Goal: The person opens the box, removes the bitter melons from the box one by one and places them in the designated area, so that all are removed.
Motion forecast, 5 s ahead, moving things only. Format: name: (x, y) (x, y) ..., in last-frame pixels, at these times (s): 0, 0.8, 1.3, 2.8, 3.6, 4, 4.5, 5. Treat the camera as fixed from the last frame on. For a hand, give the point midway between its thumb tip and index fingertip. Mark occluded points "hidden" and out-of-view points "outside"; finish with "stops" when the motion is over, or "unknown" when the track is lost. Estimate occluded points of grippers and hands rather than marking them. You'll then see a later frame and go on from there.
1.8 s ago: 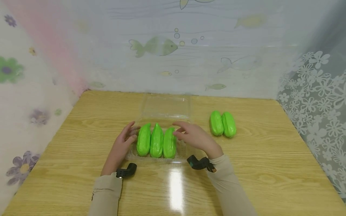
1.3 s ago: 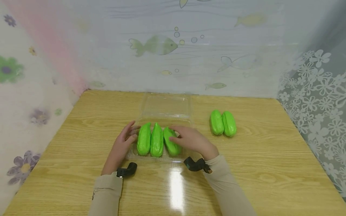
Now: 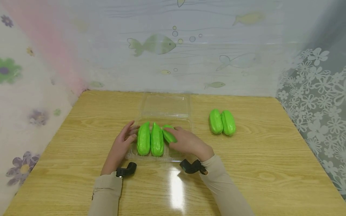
green bitter melon: (171, 136) (182, 142) (187, 138) (204, 124) (221, 121) (226, 118) (231, 115) (236, 114)
left hand: (133, 128) (135, 141) (134, 140) (133, 135) stops
right hand: (166, 136) (175, 138) (181, 133) (199, 116) (216, 113) (222, 109) (231, 108) (237, 107)

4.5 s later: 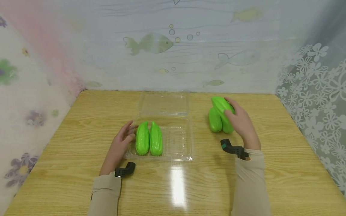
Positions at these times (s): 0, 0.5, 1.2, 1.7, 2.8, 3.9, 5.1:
green bitter melon: (223, 109) (229, 108) (236, 110) (238, 111) (241, 113) (241, 119) (239, 122)
right hand: (224, 103) (230, 101) (239, 101) (240, 103) (244, 105) (246, 111) (244, 114)

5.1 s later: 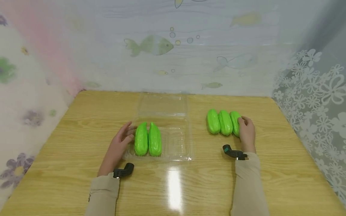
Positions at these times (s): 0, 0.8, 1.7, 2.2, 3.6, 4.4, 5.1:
right hand: (241, 116) (241, 115) (245, 114) (249, 110) (227, 104) (202, 110) (175, 115)

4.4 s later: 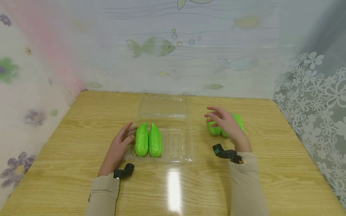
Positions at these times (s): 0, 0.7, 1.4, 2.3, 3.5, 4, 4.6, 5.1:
green bitter melon: (155, 142) (155, 142) (155, 142) (154, 139) (157, 129) (160, 125) (164, 122) (172, 119)
left hand: (132, 129) (131, 128) (132, 126) (132, 125) (133, 117) stops
right hand: (206, 111) (179, 116) (157, 127) (147, 140) (155, 129) (158, 122) (162, 119) (169, 114)

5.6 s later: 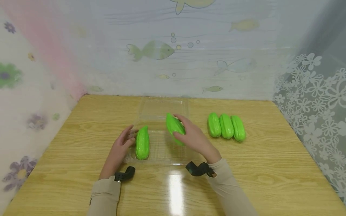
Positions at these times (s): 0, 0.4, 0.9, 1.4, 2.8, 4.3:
green bitter melon: (176, 129) (179, 129) (188, 126) (196, 123) (229, 116) (246, 116)
right hand: (172, 123) (175, 122) (182, 119) (191, 116) (227, 109) (246, 109)

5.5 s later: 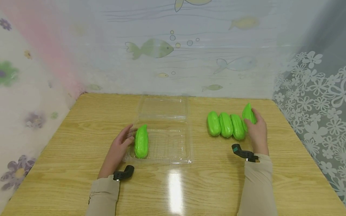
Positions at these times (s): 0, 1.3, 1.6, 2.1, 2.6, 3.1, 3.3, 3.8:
green bitter melon: (249, 119) (247, 125) stops
right hand: (249, 112) (250, 118) (251, 117) (256, 116) (255, 110) (241, 104) (232, 103) (207, 104)

